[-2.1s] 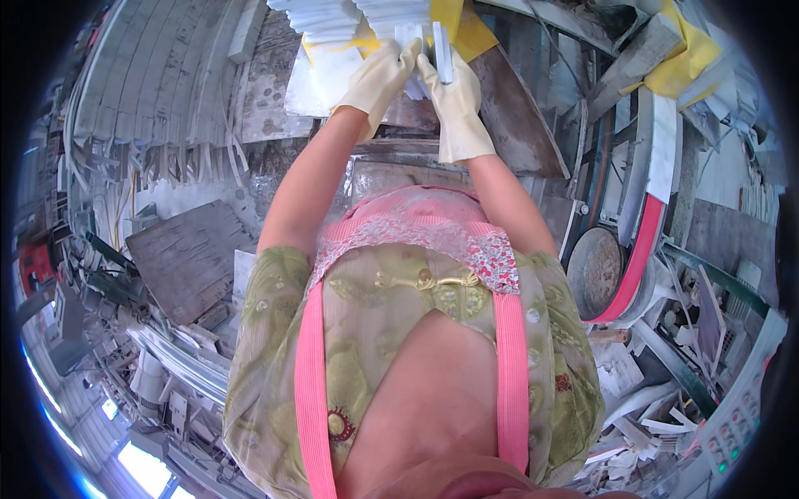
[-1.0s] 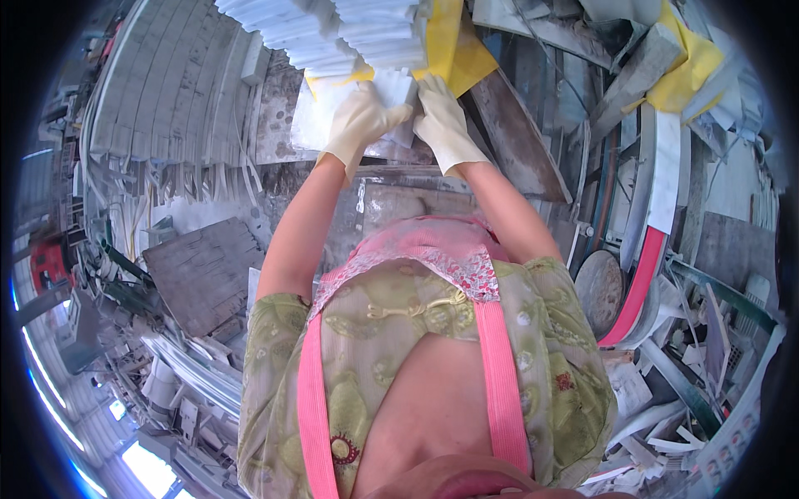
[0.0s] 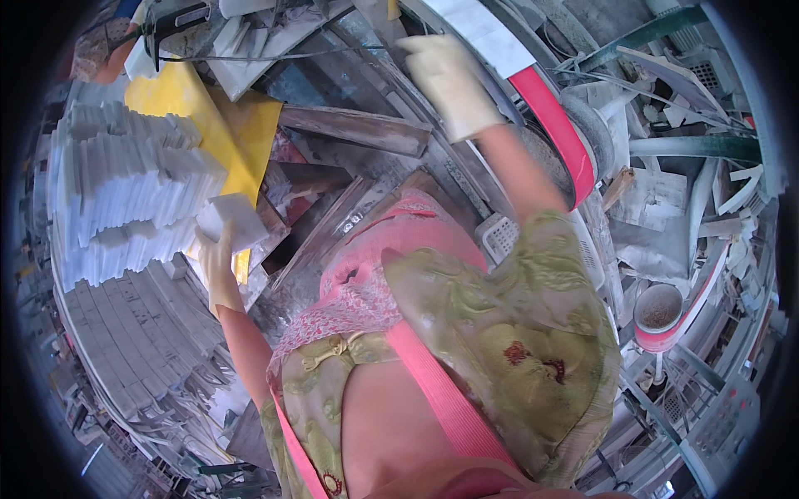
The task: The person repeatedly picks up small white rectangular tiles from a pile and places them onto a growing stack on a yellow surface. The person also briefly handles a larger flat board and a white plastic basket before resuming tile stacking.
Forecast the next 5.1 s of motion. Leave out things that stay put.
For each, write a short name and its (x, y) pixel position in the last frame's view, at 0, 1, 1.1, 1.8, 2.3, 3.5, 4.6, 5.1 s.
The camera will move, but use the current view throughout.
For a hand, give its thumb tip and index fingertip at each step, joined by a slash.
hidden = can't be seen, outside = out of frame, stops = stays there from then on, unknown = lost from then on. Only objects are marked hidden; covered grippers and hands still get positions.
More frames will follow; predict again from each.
pair of white square tiles: (499, 47) (460, 7) (461, 9) (255, 181) (269, 184) hidden hidden hidden
left hand: (231, 221)/(199, 225) (231, 214)/(213, 220) (231, 214)/(213, 225) (229, 200)/(226, 218) (234, 199)/(226, 214) (243, 220)/(199, 230) (243, 225)/(200, 236) (251, 208)/(200, 223)
right hand: (417, 56)/(405, 43) (477, 36)/(461, 12) (475, 35)/(458, 11) (235, 187)/(237, 170) (255, 183)/(263, 175) (491, 22)/(502, 10) (483, 48)/(461, 15) (464, 7)/(465, 8)

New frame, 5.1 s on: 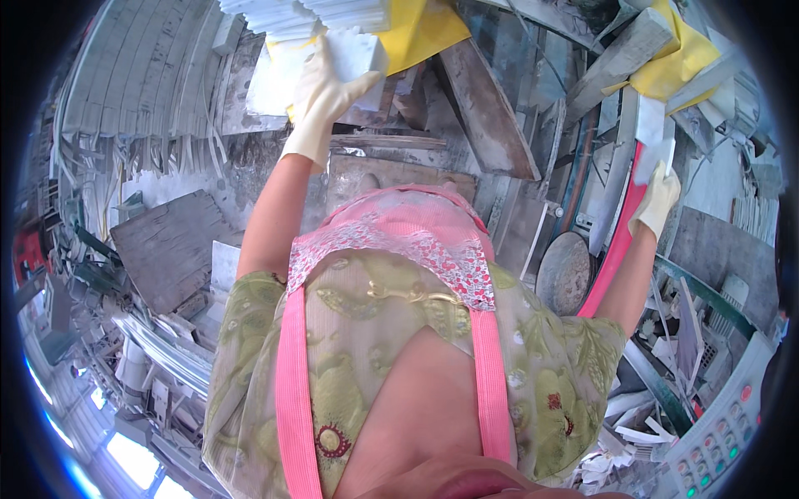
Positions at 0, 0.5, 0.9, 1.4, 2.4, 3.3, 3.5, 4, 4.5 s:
bunch of white square tiles: (356, 65) (359, 60) (355, 73) (335, 80) (350, 76) (371, 63) (367, 59) (352, 67) (353, 72)
white square tile: (655, 160) (387, 67) hidden hidden hidden hidden hidden hidden hidden
white square tile: (649, 121) (649, 121) (649, 121) (644, 138) (651, 153) (397, 71) (391, 67) hidden hidden
left hand: (376, 76)/(318, 35) (381, 67)/(330, 26) (363, 73)/(325, 32) (331, 81)/(293, 44) (355, 79)/(307, 39) (391, 86)/(342, 25) (380, 84)/(344, 22) (354, 76)/(297, 59) (340, 87)/(301, 98)
right hand: (655, 157)/(652, 155) (374, 81)/(389, 63) (525, 94)/(526, 83) (625, 150)/(651, 134) (638, 155)/(646, 150) (396, 87)/(399, 81) (378, 87)/(392, 78) (406, 72)/(408, 51) (365, 13)/(337, 35)

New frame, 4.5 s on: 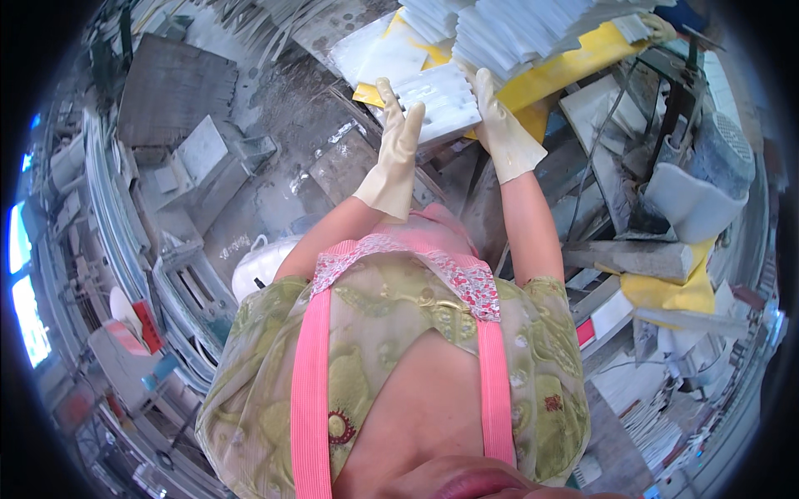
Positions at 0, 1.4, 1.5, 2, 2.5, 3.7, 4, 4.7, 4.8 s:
bunch of white square tiles: (437, 102) (448, 97) (434, 98) (239, 55) (205, 64) outside stops
left hand: (418, 107)/(380, 82) (440, 129)/(427, 58) (433, 124)/(414, 55) (230, 60)/(238, 37) (203, 63)/(196, 60) outside outside outside outside
right hand: (492, 71)/(454, 63) (498, 108)/(482, 95) (501, 114)/(488, 97) (332, 28)/(339, 18) (328, 16)/(331, 20) (305, 78)/(300, 91) (308, 71)/(304, 84) (341, 42)/(343, 53) (361, 18)/(364, 27)

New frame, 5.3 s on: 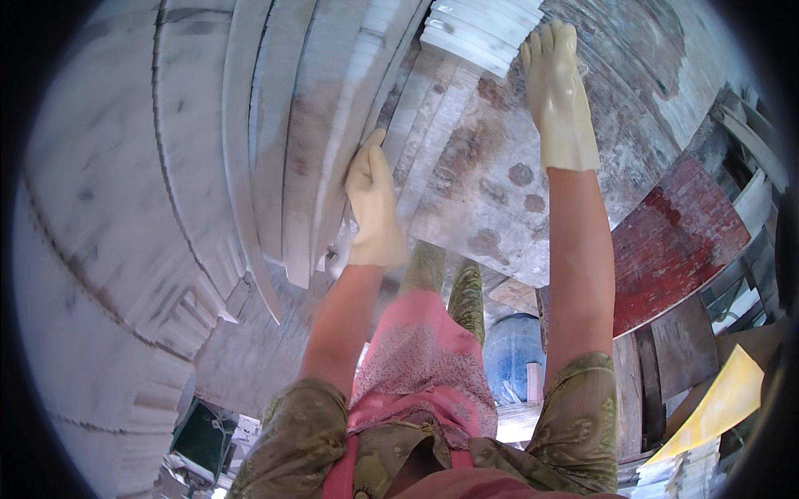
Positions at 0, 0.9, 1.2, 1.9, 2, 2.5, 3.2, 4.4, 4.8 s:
left hand: (380, 146)/(381, 130) (390, 159)/(387, 139) (391, 158)/(387, 139) (404, 150)/(402, 139) (401, 148)/(399, 138) (399, 149)/(398, 137) (517, 352)/(491, 357) outside outside
right hand: (567, 28)/(549, 22) (525, 34)/(521, 29) (546, 11)/(529, 10) (519, 69)/(507, 58) (503, 61)/(496, 47) (477, 53)/(474, 45) (501, 415)/(489, 412) outside outside

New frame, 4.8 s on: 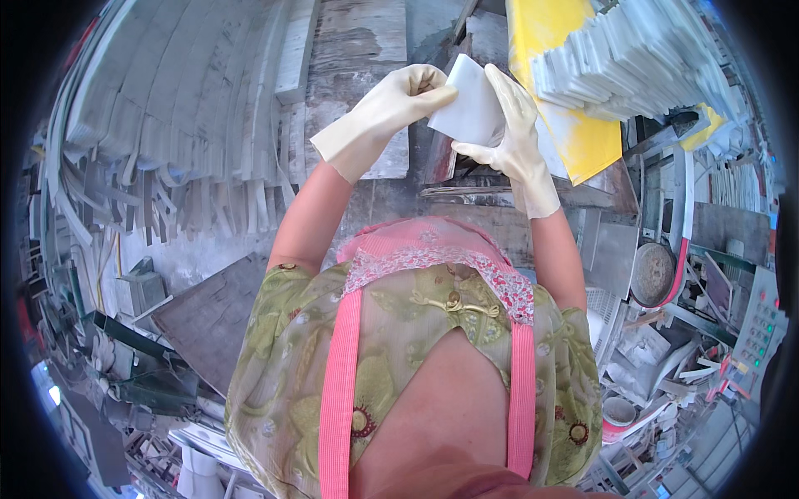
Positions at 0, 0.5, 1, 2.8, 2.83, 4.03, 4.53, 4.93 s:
white square tile: (467, 102) (433, 74) (428, 86) (438, 102) (438, 103) (416, 100) (386, 106) (398, 108)
left hand: (456, 92)/(449, 96) (395, 75)/(409, 78) (389, 86)/(406, 85) (392, 79)/(411, 101) (397, 79)/(411, 102) (388, 96)/(398, 97) (362, 106)/(390, 94) (365, 107)/(386, 103)
right hand: (455, 143)/(488, 68) (466, 94)/(497, 41) (446, 88)/(455, 46) (461, 67)/(455, 75) (460, 69)/(454, 78) (445, 68)/(441, 57) (383, 125)/(388, 62) (412, 85)/(418, 71)

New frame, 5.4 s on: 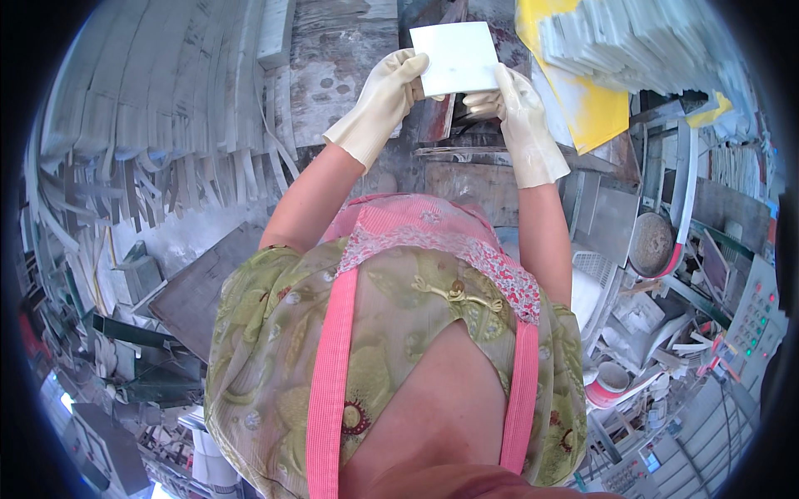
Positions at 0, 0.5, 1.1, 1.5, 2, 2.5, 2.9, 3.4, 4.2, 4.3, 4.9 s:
white square tile: (454, 59) (521, 63) (432, 169) (413, 416) (479, 426) (469, 427) (477, 441) (444, 419) (462, 243) (489, 190) (651, 92)
left hand: (424, 57)/(438, 62) (492, 69)/(498, 62) (420, 209)/(424, 192) (435, 413)/(427, 411) (491, 421)/(476, 422) (481, 425)/(461, 428) (488, 437)/(470, 443) (452, 414)/(447, 408) (473, 277)/(446, 243) (500, 238)/(472, 201) (636, 104)/(619, 96)
right hand: (492, 65)/(476, 67) (537, 75)/(545, 48) (577, 108)/(556, 101) (503, 190)/(478, 192) (518, 258)/(495, 254) (515, 196)/(496, 196) (496, 192)/(481, 192) (485, 185)/(469, 182) (501, 139)/(464, 149) (511, 143)/(482, 155) (676, 97)/(657, 78)

